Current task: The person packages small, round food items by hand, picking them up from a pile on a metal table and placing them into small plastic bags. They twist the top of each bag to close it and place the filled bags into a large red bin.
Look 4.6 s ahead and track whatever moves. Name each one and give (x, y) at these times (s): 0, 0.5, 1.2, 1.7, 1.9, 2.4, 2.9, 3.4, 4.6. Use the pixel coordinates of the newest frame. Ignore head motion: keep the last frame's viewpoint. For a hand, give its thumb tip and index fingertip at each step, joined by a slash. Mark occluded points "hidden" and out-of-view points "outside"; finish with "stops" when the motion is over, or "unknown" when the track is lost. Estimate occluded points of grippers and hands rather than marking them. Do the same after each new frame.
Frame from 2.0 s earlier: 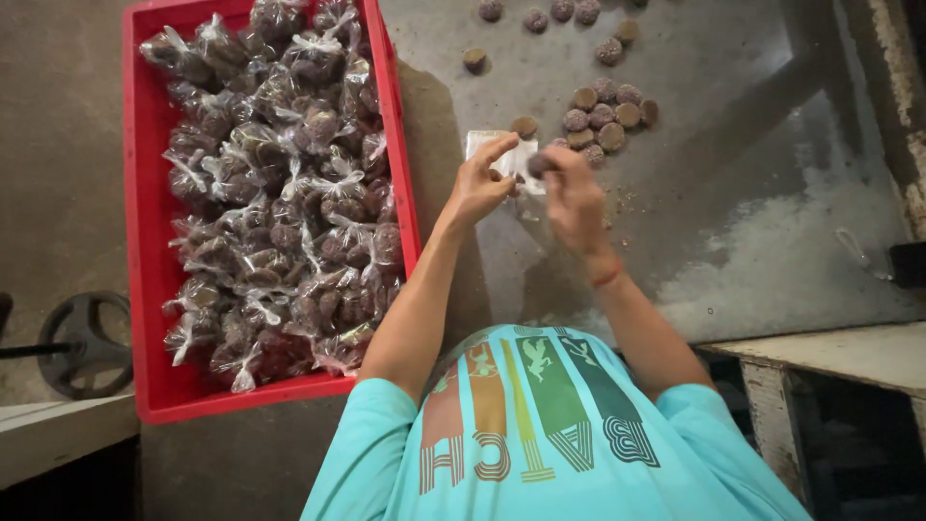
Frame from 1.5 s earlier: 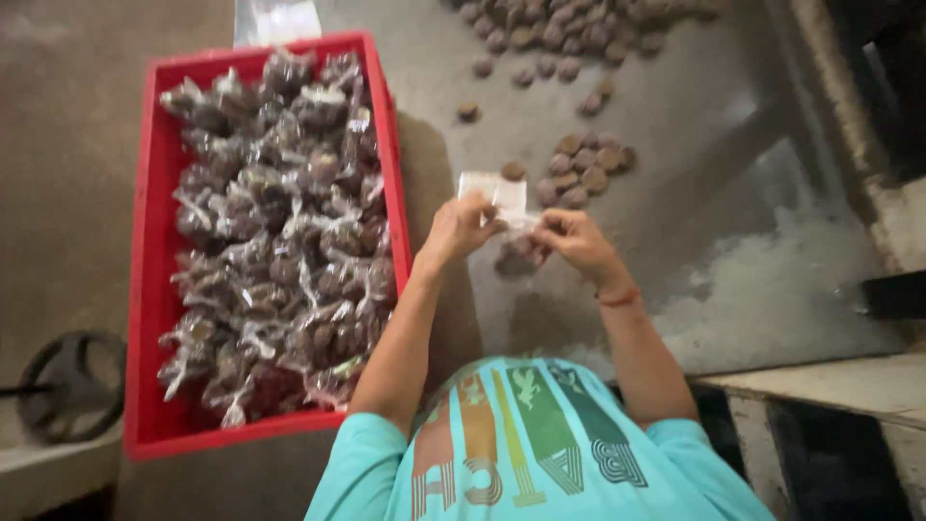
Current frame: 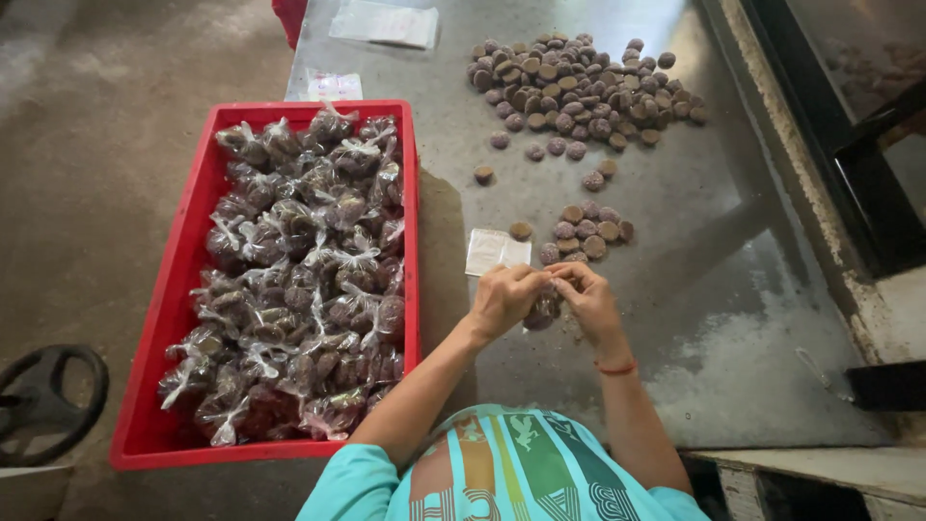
small clear plastic bag: (541, 304) (539, 293) (536, 305) (552, 303) (527, 281) (335, 194) hidden hidden hidden
small clear plastic bag: hidden hidden hidden hidden hidden hidden hidden (513, 294) (541, 240)
left hand: (544, 286)/(547, 282) (542, 272)/(544, 274) (545, 288)/(540, 289) (535, 289)/(529, 286) (517, 309)/(520, 302) (527, 314)/(537, 303) (509, 303)/(513, 298) (517, 312)/(514, 304) (505, 239)/(499, 231)
right hand: (554, 281)/(549, 274) (546, 282)/(546, 266) (545, 298)/(545, 293) (568, 291)/(571, 292) (540, 265)/(540, 265) (361, 174)/(353, 179) (480, 175)/(481, 173) (513, 278)/(511, 268) (615, 238)/(606, 240)

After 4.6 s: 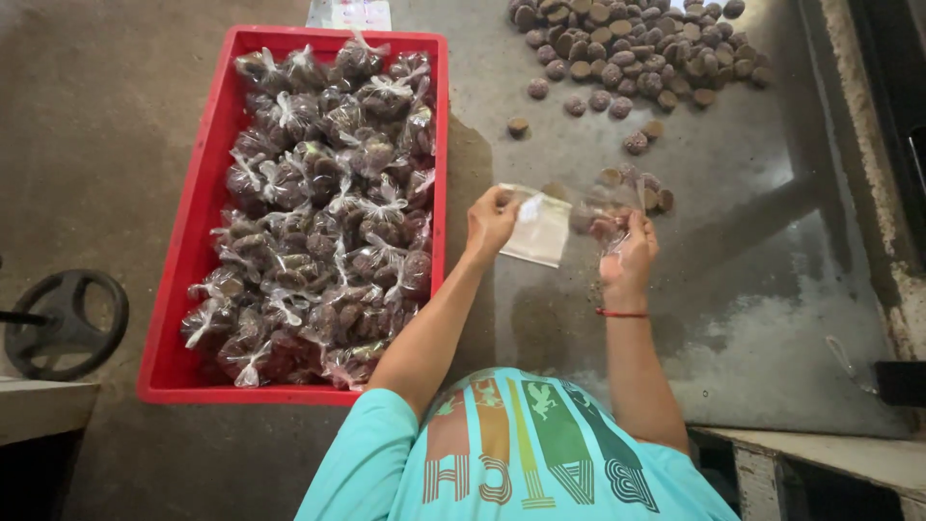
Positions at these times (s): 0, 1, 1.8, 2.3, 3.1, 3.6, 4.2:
small clear plastic bag: (557, 207) (565, 207) (555, 225) (592, 207) (555, 227) (544, 225) (535, 220)
small clear plastic bag: (605, 220) (576, 282) (580, 295) stops
left hand: (518, 203)/(513, 194) (538, 204)/(537, 211) (560, 220)/(563, 220) (538, 214)/(542, 214) (552, 222)/(556, 214) (549, 221)/(540, 205) (519, 202)/(523, 195)
right hand: (639, 212)/(628, 213) (609, 212)/(606, 211) (544, 230)/(551, 205) (622, 207)/(602, 200) (572, 222)/(581, 198) (556, 227)/(564, 218) (567, 220)/(593, 201)

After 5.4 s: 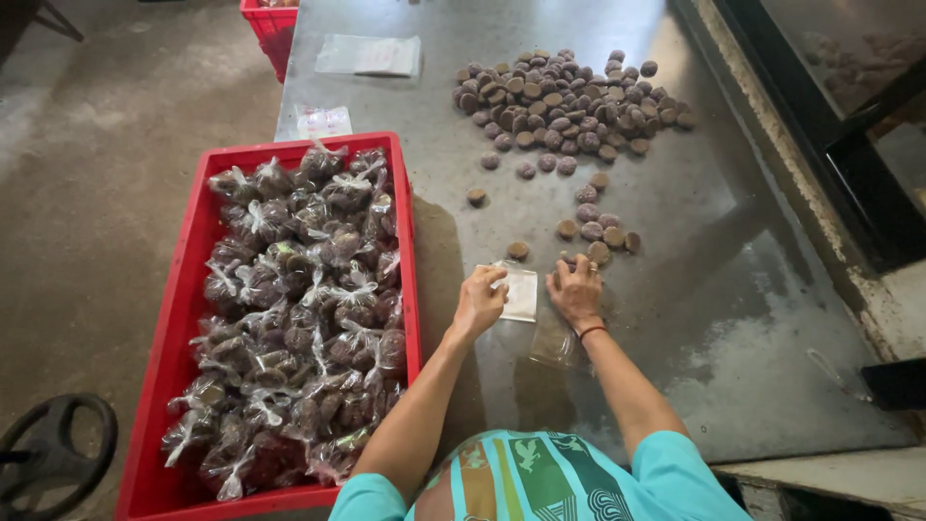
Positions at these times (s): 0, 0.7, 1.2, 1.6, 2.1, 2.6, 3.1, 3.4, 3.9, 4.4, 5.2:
small clear plastic bag: (509, 281) (499, 282) (489, 288) (520, 317) (509, 299) (509, 311) (516, 278) (510, 311) (522, 310) (525, 310) (370, 328)
handful of round purple sweets: (579, 266) (589, 256) (548, 317) (533, 327) (513, 304) hidden hidden hidden hidden hidden hidden
left hand: (505, 284)/(506, 272) (512, 291)/(509, 275) (503, 305)/(510, 280) (513, 325)/(510, 296) (503, 296)/(511, 260) (498, 281)/(493, 263) (501, 272)/(495, 272) (510, 302)/(519, 298) (523, 298)/(528, 286) (524, 287)/(523, 281) (516, 313)/(519, 313)
right hand: (550, 278)/(559, 264) (558, 266)/(567, 238) (545, 288)/(533, 285) (533, 289)/(516, 300) (546, 304)/(533, 273) (527, 285)/(525, 290) (532, 292)/(530, 286) (524, 309)/(512, 299) (542, 287)/(534, 284) (534, 300)/(523, 287) (418, 317)/(405, 314)

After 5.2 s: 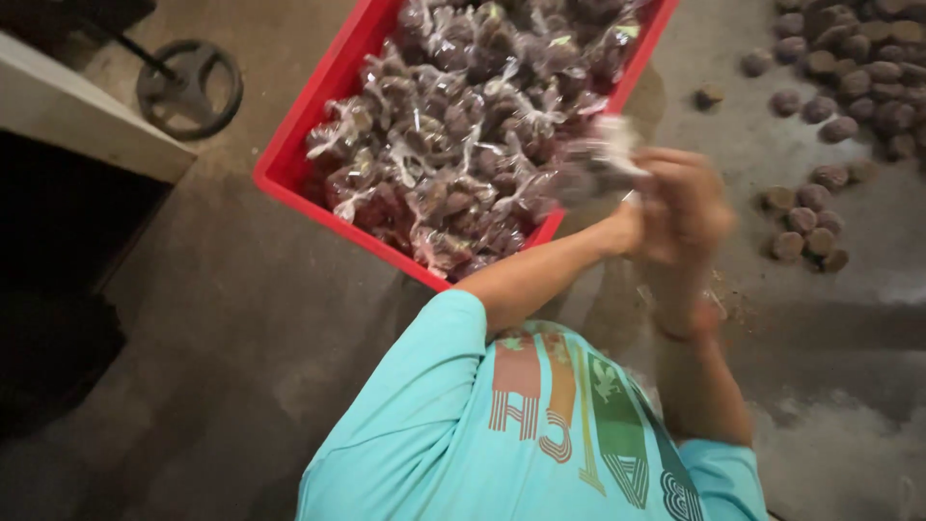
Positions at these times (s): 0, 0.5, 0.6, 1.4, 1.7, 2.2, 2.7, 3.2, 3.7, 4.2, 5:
small clear plastic bag: hidden hidden hidden (703, 232) (723, 248) (721, 242) (697, 243) (702, 236) (697, 229) (691, 203) (655, 212)
handful of round purple sweets: hidden hidden hidden (826, 234) (826, 234) (826, 234) (826, 234) (826, 234) (826, 234) (791, 241) (756, 240)
left hand: (652, 243)/(653, 245) (636, 235)/(635, 236) (621, 221)/(619, 221) (696, 237)/(702, 216) (705, 210)/(696, 224) (707, 205)/(701, 212) (715, 213)/(710, 218) (707, 219)/(695, 226) (708, 213)/(701, 222) (710, 208)/(715, 202) (652, 221)/(657, 218)
right hand: (651, 186)/(645, 173) (623, 191)/(614, 169) (705, 182)/(702, 171) (731, 235)/(723, 237) (783, 254)/(760, 262) (779, 256)/(759, 264) (726, 237)/(749, 223) (736, 235)/(739, 235) (722, 231)/(730, 227) (749, 229)/(783, 226) (738, 237)/(756, 234)

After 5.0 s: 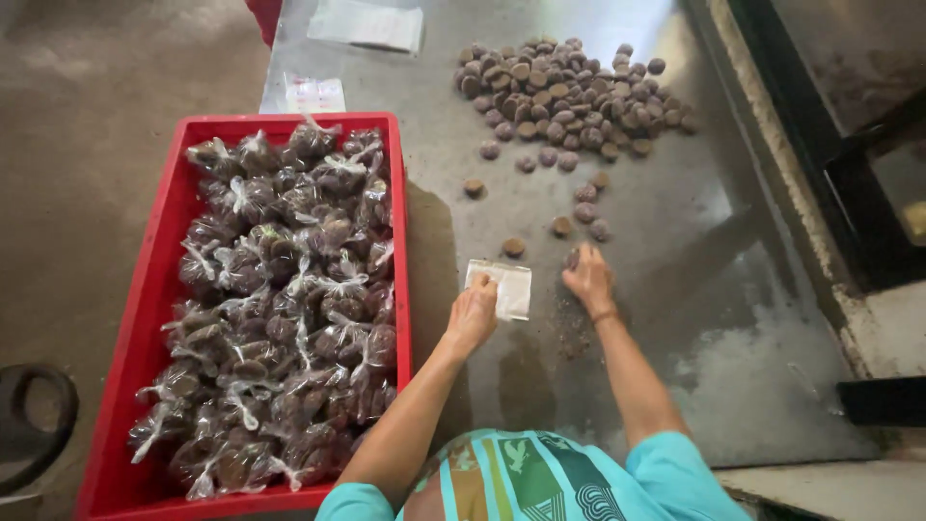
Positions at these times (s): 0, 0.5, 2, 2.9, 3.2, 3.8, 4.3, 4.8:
small clear plastic bag: (489, 289) (514, 305) (505, 281) (518, 282) (501, 304) (490, 299) (486, 290) (487, 297)
handful of round purple sweets: (577, 260) (538, 323) (511, 278) hidden hidden hidden hidden hidden
left hand: (489, 300)/(492, 295) (514, 320)/(515, 288) (502, 284)/(501, 243) (503, 270)/(497, 261) (505, 273)/(506, 264) (484, 265)/(481, 269) (470, 272)/(477, 266) (473, 284)/(479, 273)
right hand: (568, 262)/(578, 253) (537, 302)/(516, 289) (538, 287)/(515, 266) (541, 282)/(540, 285) (522, 305)/(513, 286) (490, 277)/(488, 280) (483, 279)/(491, 279) (505, 301)/(510, 298)

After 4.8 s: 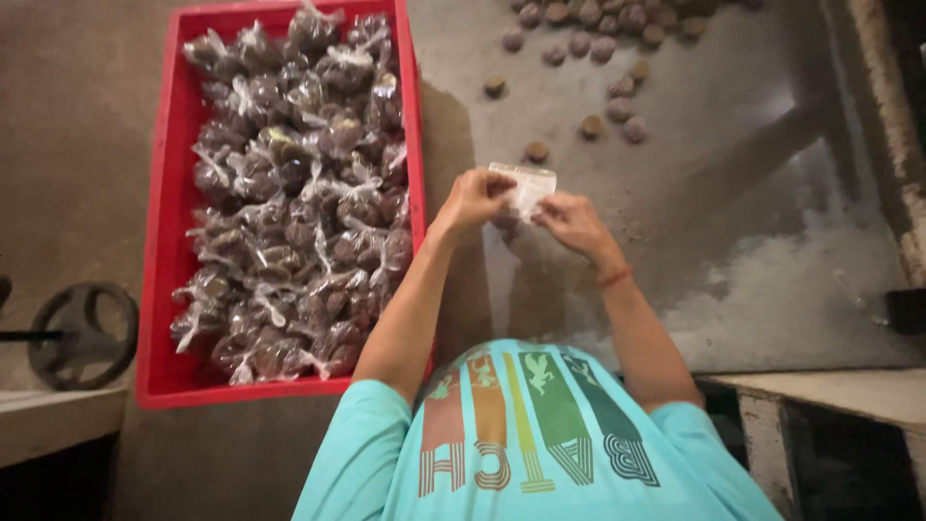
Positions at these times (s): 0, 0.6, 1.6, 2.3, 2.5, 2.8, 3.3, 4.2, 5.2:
small clear plastic bag: (517, 211) (555, 216) (536, 205) (552, 207) (555, 205) (539, 209) (242, 259) hidden hidden
small clear plastic bag: hidden hidden hidden hidden hidden hidden hidden (523, 167) (581, 162)
left hand: (502, 197)/(510, 184) (537, 187)/(540, 182) (545, 191)/(552, 195) (548, 187)/(544, 186) (551, 186)/(553, 182) (525, 159)/(528, 162) (520, 180)/(521, 169) (504, 161)/(495, 146) (510, 155)/(546, 173)
right hand: (536, 215)/(541, 213) (592, 193)/(591, 194) (557, 211)/(548, 203) (556, 201)/(545, 193) (553, 195)/(551, 187) (555, 200)/(552, 201) (343, 241)/(319, 228) (553, 184)/(556, 181) (638, 151)/(640, 148)

